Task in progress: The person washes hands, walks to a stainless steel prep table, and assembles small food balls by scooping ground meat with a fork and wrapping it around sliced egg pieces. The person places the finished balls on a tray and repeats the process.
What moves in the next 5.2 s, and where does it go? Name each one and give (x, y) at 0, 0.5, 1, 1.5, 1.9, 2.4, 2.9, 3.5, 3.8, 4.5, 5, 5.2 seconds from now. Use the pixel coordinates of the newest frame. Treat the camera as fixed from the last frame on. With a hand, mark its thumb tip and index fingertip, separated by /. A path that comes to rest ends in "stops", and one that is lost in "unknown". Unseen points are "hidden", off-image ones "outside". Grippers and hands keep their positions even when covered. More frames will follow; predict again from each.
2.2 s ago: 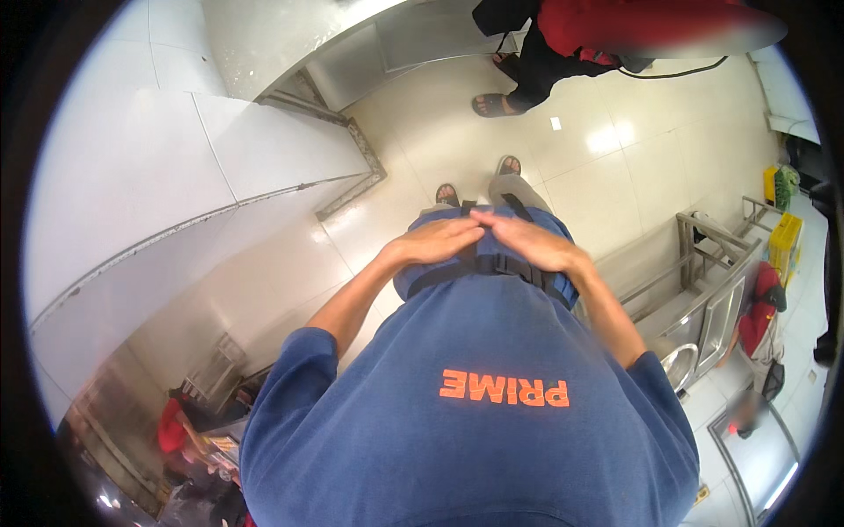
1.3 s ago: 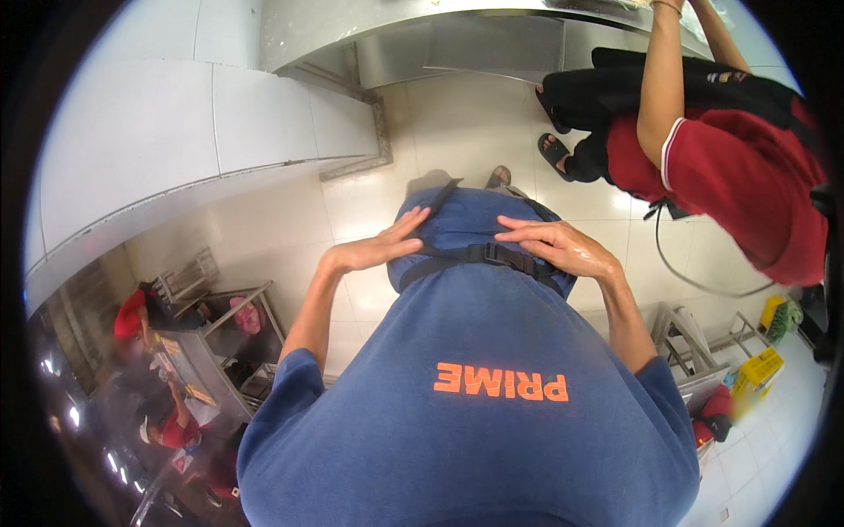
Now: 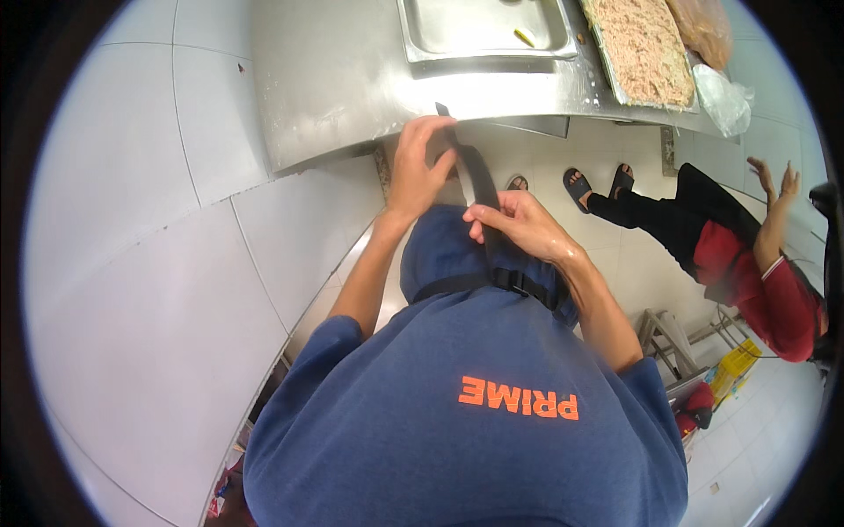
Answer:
left hand: (451, 151)/(449, 131) (531, 185)/(525, 196) (433, 118)/(443, 122) (464, 108)/(473, 99) (534, 195)/(526, 196) (535, 199)/(538, 193) (530, 197)/(537, 188) (538, 167)/(540, 172) (534, 169)/(540, 172) (491, 221)/(491, 204) (518, 212)/(519, 189) (511, 212)/(499, 199)
right hand: (475, 209)/(467, 220) (518, 129)/(538, 153) (523, 172)/(511, 181) (514, 115)/(496, 146) (566, 91)/(548, 129) (564, 88)/(550, 119) (567, 87)/(553, 122) (563, 86)/(551, 123) (559, 79)/(552, 121) (572, 95)/(560, 125) (562, 108)/(539, 120) (555, 155)/(540, 151)

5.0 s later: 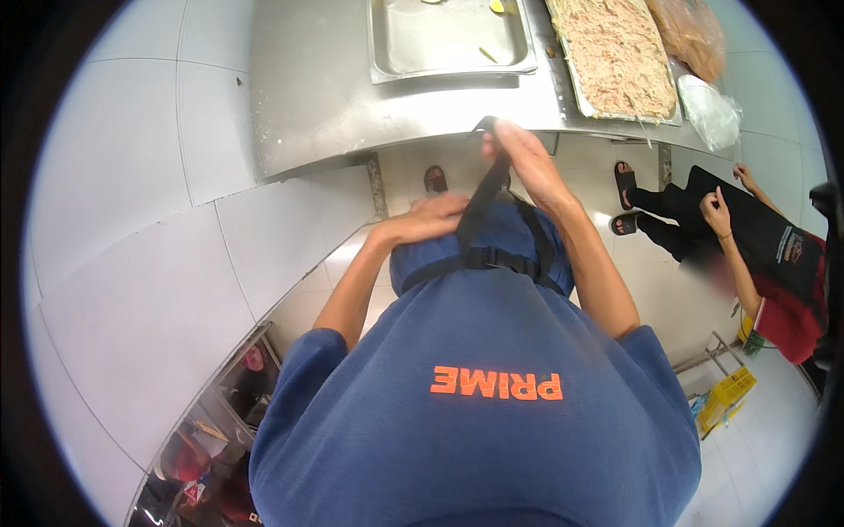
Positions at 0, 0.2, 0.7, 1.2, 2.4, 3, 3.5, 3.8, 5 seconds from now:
perforated metal baking tray: (525, 142) (525, 142) (525, 142) (525, 142) (525, 142) (525, 142) (525, 142) (525, 142) (496, 100)
steel pan of sliced eggs: (448, 26) (448, 26) (448, 26) (448, 26) outside stops
left hand: (465, 225)/(475, 204) (464, 225)/(461, 212) (511, 218)/(490, 188) (517, 248)/(498, 199) (394, 77)/(379, 60) (376, 160)/(351, 162) (455, 319)/(453, 317) (463, 350)/(463, 349) (535, 373)/(532, 374)
right hand: (501, 123)/(483, 137) (502, 170)/(494, 167) (552, 220)/(551, 215) (562, 244)/(557, 230) (557, 98)/(564, 97) (521, 145)/(516, 141) (577, 219)/(576, 218) (568, 225)/(566, 225) (560, 139)/(561, 138)

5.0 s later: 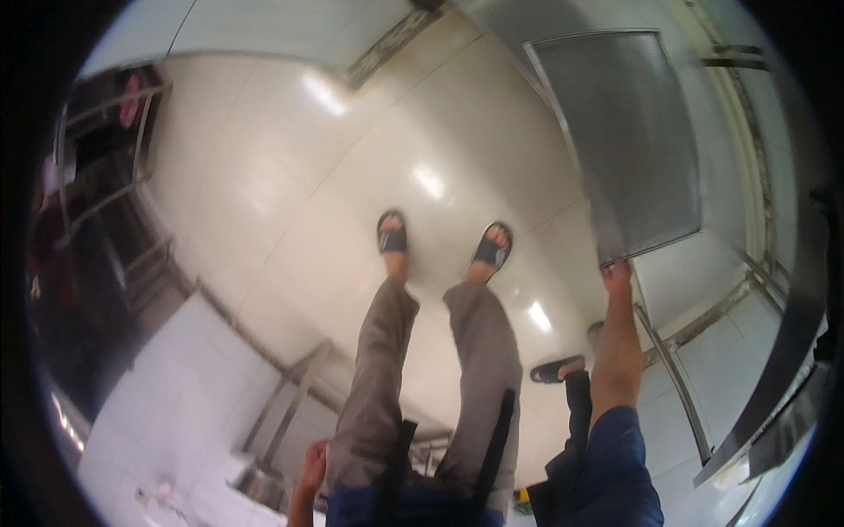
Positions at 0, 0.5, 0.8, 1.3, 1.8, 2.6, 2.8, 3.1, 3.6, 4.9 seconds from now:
perforated metal baking tray: (620, 142) (642, 201) (553, 412) (355, 523) outside hidden hidden hidden hidden hidden
left hand: (329, 446)/(326, 438) (306, 418)/(308, 410) (269, 368)/(280, 335) (306, 498)/(272, 390) outside unknown
right hand: (614, 250)/(614, 249) (585, 290)/(593, 278) (548, 457)/(540, 440) outside outside unknown

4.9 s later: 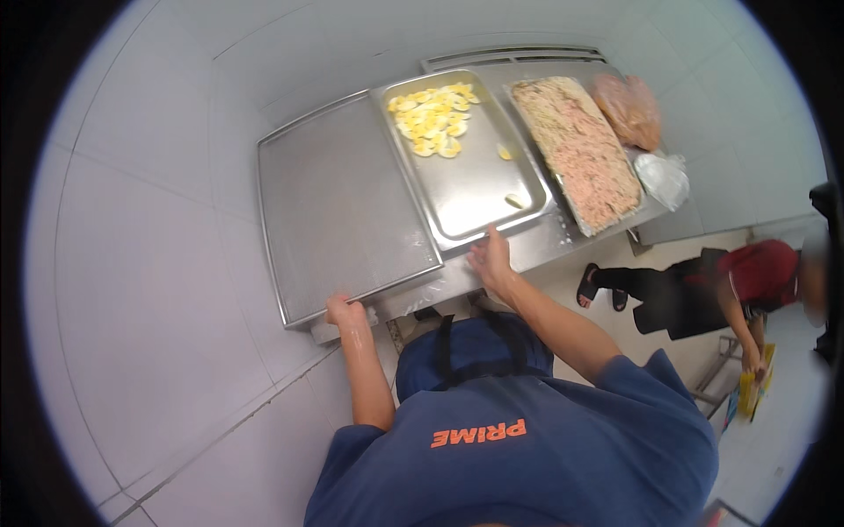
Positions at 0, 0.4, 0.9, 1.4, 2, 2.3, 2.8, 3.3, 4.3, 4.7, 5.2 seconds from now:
left hand: (344, 295)/(336, 297) (356, 301)/(334, 319) (354, 318)/(342, 330) (367, 367)/(371, 383) (413, 405)/(414, 407) (415, 402)/(413, 404) (402, 378)/(398, 381) (437, 429)/(438, 432) (423, 419)/(423, 421) stops
right hand: (487, 234)/(486, 237) (498, 229)/(505, 228) (601, 226)/(599, 227) (650, 182)/(648, 179) (639, 175)/(635, 169) (688, 171)/(680, 167) (520, 110)/(511, 112) (437, 109)/(437, 100) (495, 83)/(490, 74) (484, 121)/(477, 111) (476, 116)/(473, 108)

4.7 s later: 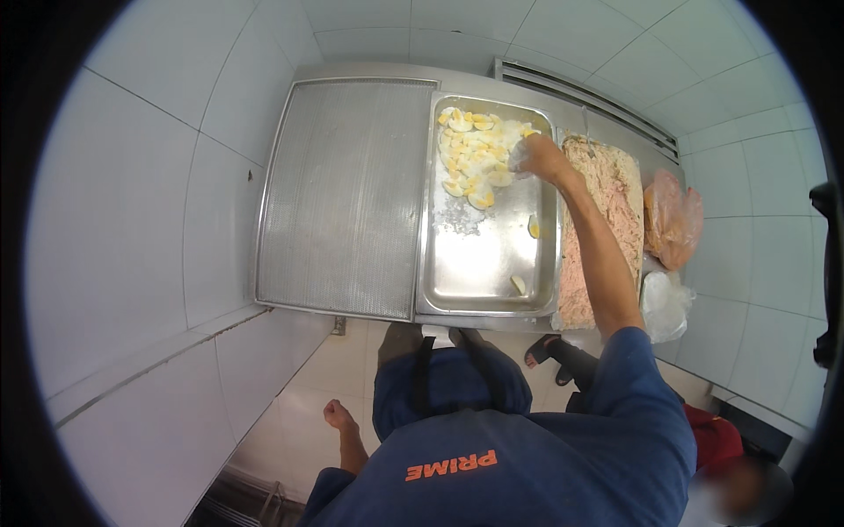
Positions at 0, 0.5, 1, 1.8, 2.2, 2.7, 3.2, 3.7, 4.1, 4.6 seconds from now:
boiled egg wedge: (518, 285) (518, 285) (518, 285) (518, 285) (518, 285) (518, 285) (515, 266) (488, 229) (483, 223) (483, 223)
left hand: (335, 400)/(336, 402) (335, 402)/(336, 403) (312, 376)/(301, 377) (530, 180)/(528, 154) (527, 187)/(531, 160) (508, 193)/(505, 168) (511, 272)/(517, 266) (485, 228)/(477, 214) (435, 245)/(416, 229) (349, 264)/(325, 256)
right hand: (519, 167)/(518, 153) (515, 156)/(516, 146) (516, 138)/(524, 132) (560, 186)/(507, 166) (578, 193)/(514, 175) (604, 192)/(568, 182) (613, 330)/(616, 326) (667, 330)/(672, 322) (647, 289)/(650, 284) (672, 283)/(670, 272)

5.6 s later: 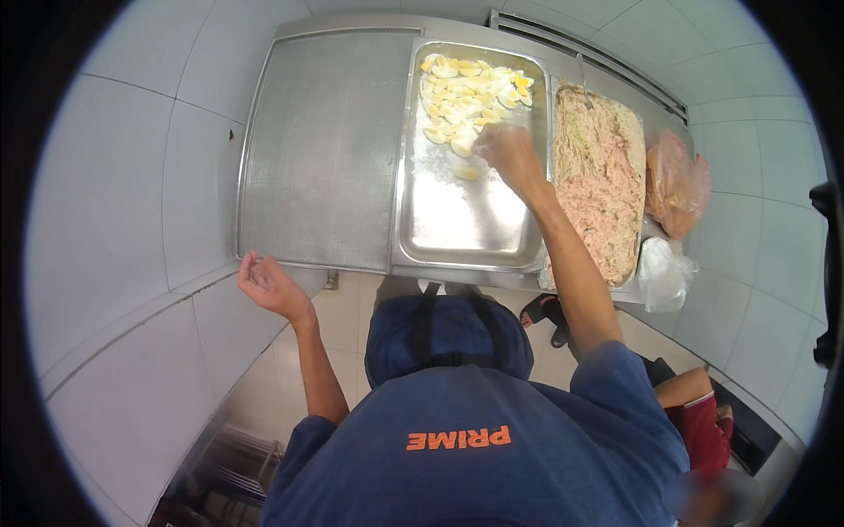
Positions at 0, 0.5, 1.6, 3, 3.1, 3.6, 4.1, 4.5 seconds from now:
metal fork: hidden hidden (596, 301) (635, 270) (637, 278) (619, 274) (623, 281) (624, 283)
boiled egg wedge: (467, 173) (467, 173) (466, 172) (579, 219) (613, 236) (607, 231) (601, 226) (599, 258)
scoop of ground meat: hidden hidden hidden (600, 216) (615, 226) (593, 235) (581, 250) (577, 276)
left hand: (268, 260)/(252, 256) (270, 258)/(254, 254) (464, 181)/(468, 167) (572, 188)/(594, 199) (610, 204)/(636, 215) (593, 197)/(619, 188) (607, 199)/(621, 231) (625, 215)/(597, 269)
right hand: (482, 154)/(480, 149) (480, 117)/(475, 110) (599, 297)/(603, 299) (618, 298)/(630, 262) (615, 305)/(632, 271) (608, 305)/(616, 276) (620, 305)/(622, 279) (636, 302)/(628, 280)

